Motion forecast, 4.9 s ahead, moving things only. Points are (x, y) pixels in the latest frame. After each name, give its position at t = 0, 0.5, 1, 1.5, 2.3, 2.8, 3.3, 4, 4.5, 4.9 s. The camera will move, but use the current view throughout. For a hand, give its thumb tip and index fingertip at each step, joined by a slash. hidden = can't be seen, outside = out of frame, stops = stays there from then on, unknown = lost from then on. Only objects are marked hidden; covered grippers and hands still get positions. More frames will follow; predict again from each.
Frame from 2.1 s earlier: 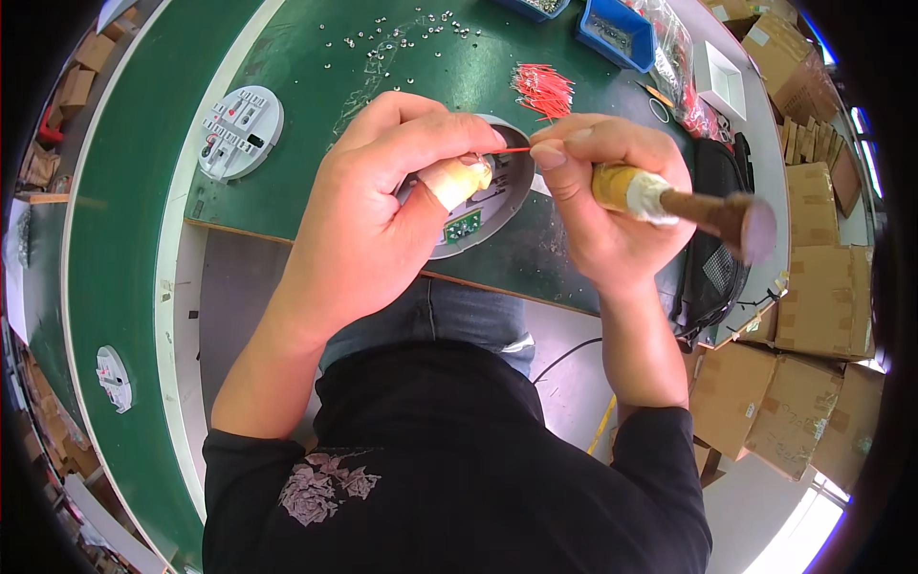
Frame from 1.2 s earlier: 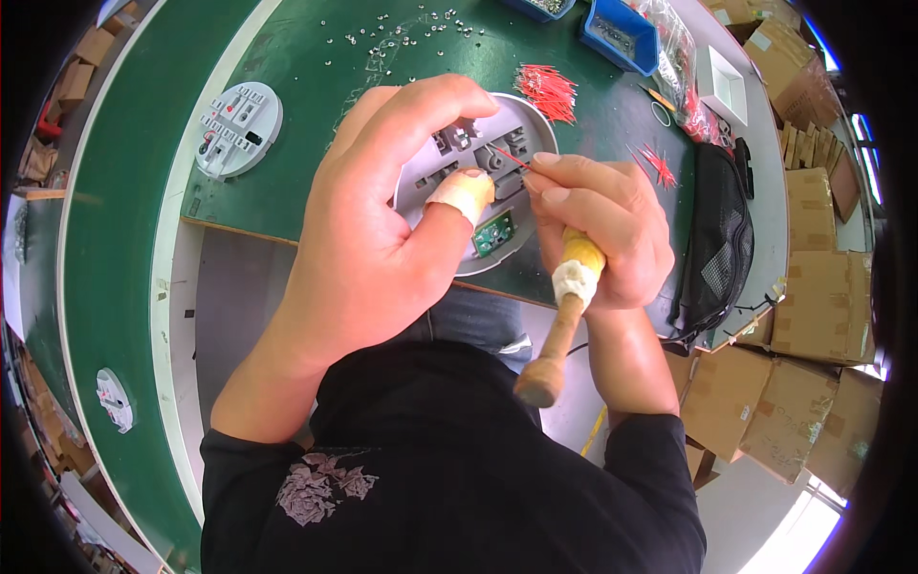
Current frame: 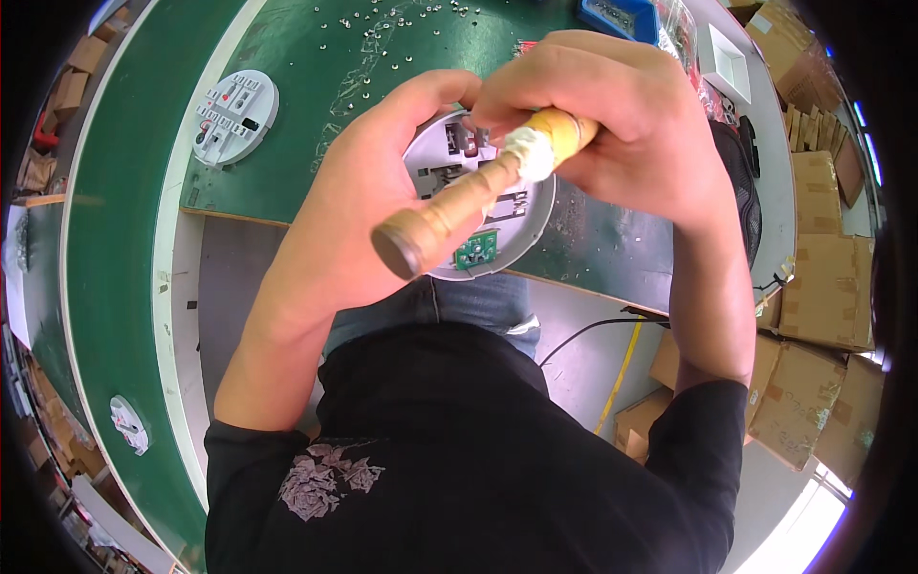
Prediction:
yellow tape-wrapped hand tool: (534, 148) (551, 122) (563, 172) outside outside outside outside (588, 9) outside outside
round grey plastic housing: (476, 195) (447, 182) (447, 142) (419, 22) (466, 55) (452, 68) (452, 68) (451, 94) (402, 80) (355, 84)
short red wire: (475, 139) (474, 139) (496, 102) outside hidden hidden hidden hidden hidden hidden
left hand: (489, 197)/(494, 104) (457, 157)/(443, 91) (414, 96)/(415, 50) outside (465, 74)/(481, 48) outside outside (458, 127)/(465, 39) (408, 99)/(395, 30) (358, 107)/(343, 26)
right hand: (519, 138)/(504, 114) (498, 147)/(502, 108) (525, 127)/(551, 121) unknown

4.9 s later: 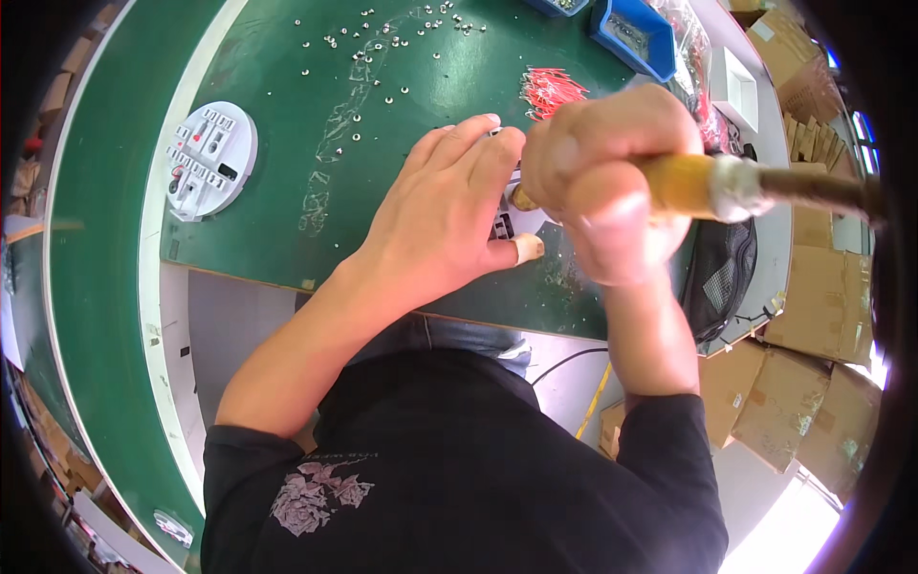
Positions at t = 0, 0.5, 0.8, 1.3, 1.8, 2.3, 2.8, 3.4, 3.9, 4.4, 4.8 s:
yellow tape-wrapped hand tool: (674, 187) (826, 374) (796, 385) (753, 382) (746, 373) (719, 368) (716, 387) (698, 415) (686, 406) (699, 378) (673, 375)
round grey plastic housing: (495, 189) (612, 320) (662, 388) (671, 387) (675, 388) (675, 386) (697, 392) (689, 412) (688, 419) (646, 425) (612, 425)
left hand: (536, 250)/(525, 144) (634, 381)/(663, 304) (702, 450)/(702, 338) (688, 437)/(693, 328) (691, 436)/(685, 318) (679, 429)/(671, 307) (682, 444)/(699, 359) (684, 452)/(667, 335) (675, 462)/(655, 346) (616, 421)/(653, 374) (579, 406)/(608, 371)
right hand: (614, 213)/(571, 155) (834, 378)/(812, 344) (810, 364)/(793, 351) (734, 397)/(719, 387) (719, 390)/(716, 366) (686, 385)/(687, 368) (700, 402)/(701, 387) (679, 402)/(706, 390) (660, 399)/(681, 388) (646, 414)/(659, 389) (626, 411)/(630, 387)

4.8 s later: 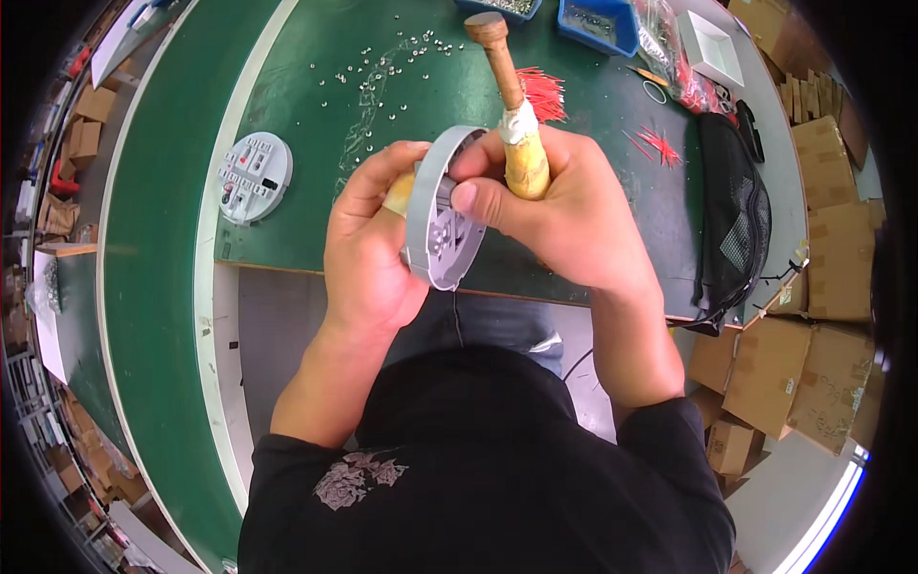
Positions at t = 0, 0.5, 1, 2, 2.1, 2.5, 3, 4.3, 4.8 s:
yellow tape-wrapped hand tool: (525, 155) (572, 102) (538, 83) (588, 80) (601, 90) (631, 124) (515, 60) (374, 95) (467, 124)
round grey plastic housing: (446, 208) (138, 265) (142, 325) stops
round grey plastic housing: (254, 177) (254, 177) (260, 167) (319, 121) (360, 108) (374, 130) (394, 130) (409, 157) (393, 143)
left hand: (417, 199)/(424, 146) (128, 243)/(128, 227) (278, 204)/(262, 143) (269, 109)/(295, 80) (308, 101)/(324, 74) (339, 133)/(330, 103) (369, 137)/(349, 85) (430, 140)/(419, 87) (384, 118)/(375, 82)
right hand: (463, 193)/(467, 171) (570, 124)/(579, 112) (541, 93)/(534, 77) (552, 93)/(556, 82) (562, 103)/(563, 92) (595, 97)/(604, 96) (448, 103)/(459, 70) (421, 94)/(378, 63) (440, 137)/(429, 96)

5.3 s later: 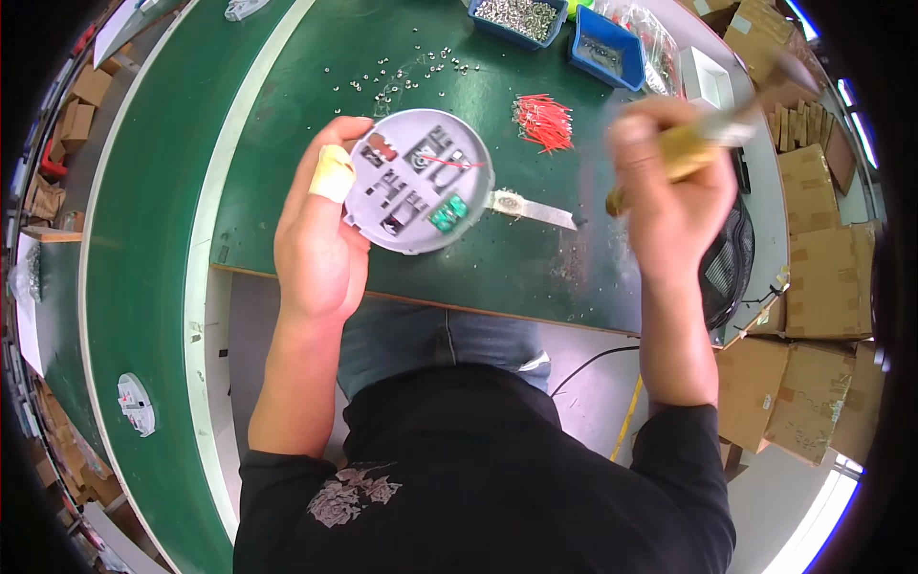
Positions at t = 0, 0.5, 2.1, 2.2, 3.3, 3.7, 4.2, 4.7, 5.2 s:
yellow tape-wrapped hand tool: (686, 146) (570, 30) (739, 139) (741, 130) (662, 122) (624, 118) (749, 166) (588, 151) (605, 179)
round grey plastic housing: (416, 181) (498, 175) (502, 174) (502, 174) (503, 187) (508, 192) (509, 157) (484, 187) (486, 196)
short red wire: (452, 162) hidden hidden hidden hidden hidden hidden (494, 176) (523, 152)
left hand: (379, 168)/(371, 126) (516, 242)/(528, 228) (484, 197)/(486, 153) (491, 204)/(494, 154) (515, 236)/(519, 147) (528, 233)/(519, 139) (539, 211)/(496, 105) (478, 217)/(455, 106) (458, 228)/(458, 117)
right hand: (613, 118)/(629, 135) outside/(559, 5) (751, 114)/(696, 79) (763, 117)/(702, 78) (675, 108)/(606, 106) (538, 125)/(550, 129) (720, 90)/(691, 85) (513, 147)/(498, 155) (523, 176)/(528, 150)

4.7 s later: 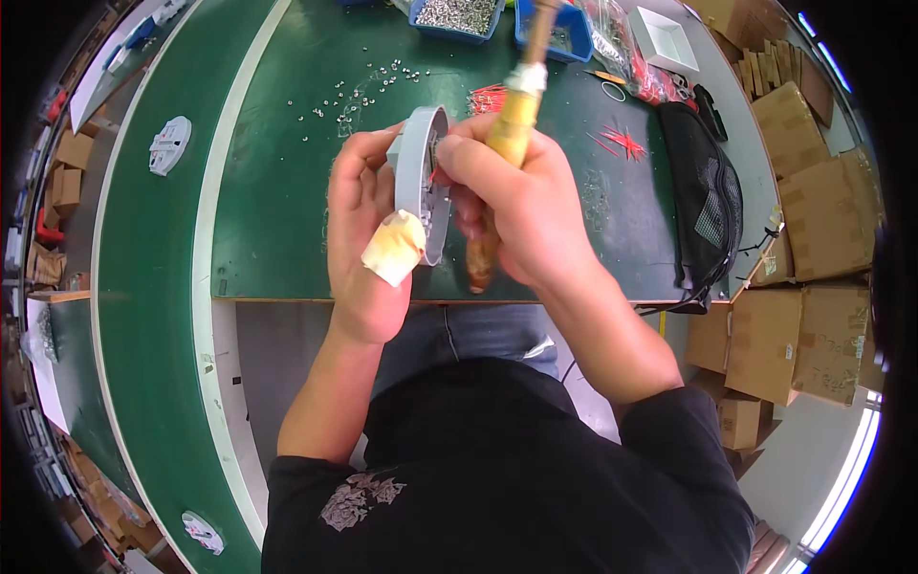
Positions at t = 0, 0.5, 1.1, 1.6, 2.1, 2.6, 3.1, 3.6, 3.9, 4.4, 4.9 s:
yellow tape-wrapped hand tool: (511, 132) (523, 151) (487, 172) (511, 173) (522, 151) (502, 188) (509, 187) (496, 189) (481, 231) (529, 155) (516, 192)
round grey plastic housing: (422, 185) (427, 192) (409, 173) (425, 179) (422, 181) (373, 171) (378, 176) (384, 168) (406, 178) (430, 179) (431, 239)
short red wire: (433, 175) (444, 148) (419, 171) hidden hidden hidden hidden hidden hidden (408, 188) (444, 228)
left hand: (410, 208)/(392, 125) (398, 221)/(397, 134) (390, 200)/(371, 125) (453, 242)/(407, 149) (460, 238)/(412, 149) (420, 210)/(372, 142) (434, 215)/(385, 140) (438, 214)/(385, 138) (447, 231)/(397, 152) (444, 244)/(415, 140) (395, 227)/(408, 164)
right hand: (440, 146)/(435, 156) (447, 168)/(450, 145) (435, 197)/(442, 169) (463, 196)/(459, 184) (460, 190)/(470, 185) (428, 185)/(434, 167) (430, 186)/(437, 167) (434, 190)/(439, 162) (441, 208)/(440, 177) (454, 193)/(455, 180) (443, 244)/(448, 211)

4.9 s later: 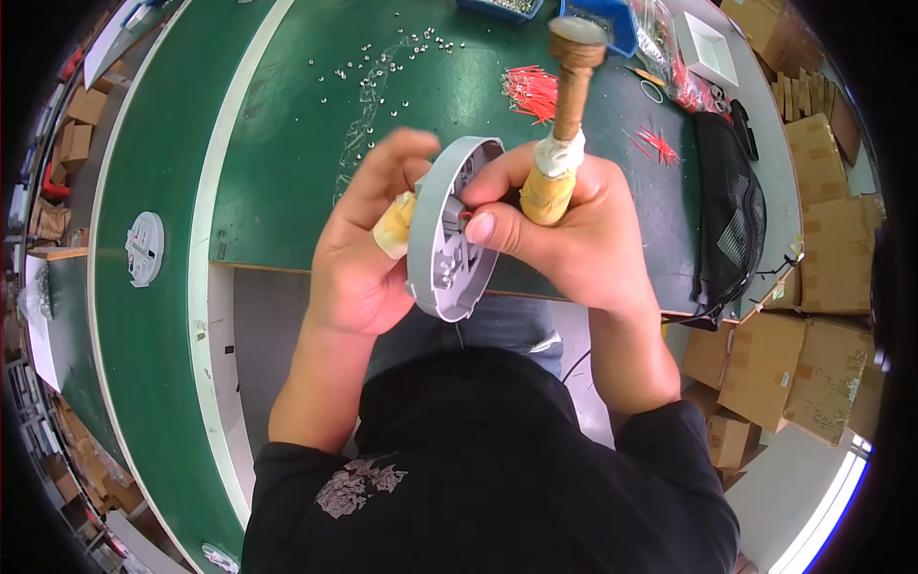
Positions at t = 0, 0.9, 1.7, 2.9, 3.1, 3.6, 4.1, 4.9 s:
yellow tape-wrapped hand tool: (551, 184) (476, 219) (511, 204) (563, 101) (539, 88) (570, 83) (565, 117) (510, 129)
round grey plastic housing: (453, 228) (433, 194) (375, 171) (129, 293) stops
round grey plastic housing: (143, 248) (143, 248) (143, 248) (126, 389) (110, 351) (317, 173) (461, 152) (493, 177)
left hand: (411, 207)/(432, 138) (407, 186)/(401, 136) (353, 178)/(351, 133) (114, 369)/(110, 372) (85, 367)/(93, 346) (286, 176)/(263, 126) (466, 155)/(451, 75) (489, 173)/(490, 105)
right hand: (463, 232)/(472, 195) (462, 206)/(449, 172) (528, 212)/(519, 190) (555, 121)/(568, 110) (535, 109)/(554, 99) (552, 110)/(565, 110) (532, 141)/(534, 128) (542, 113)/(553, 86)

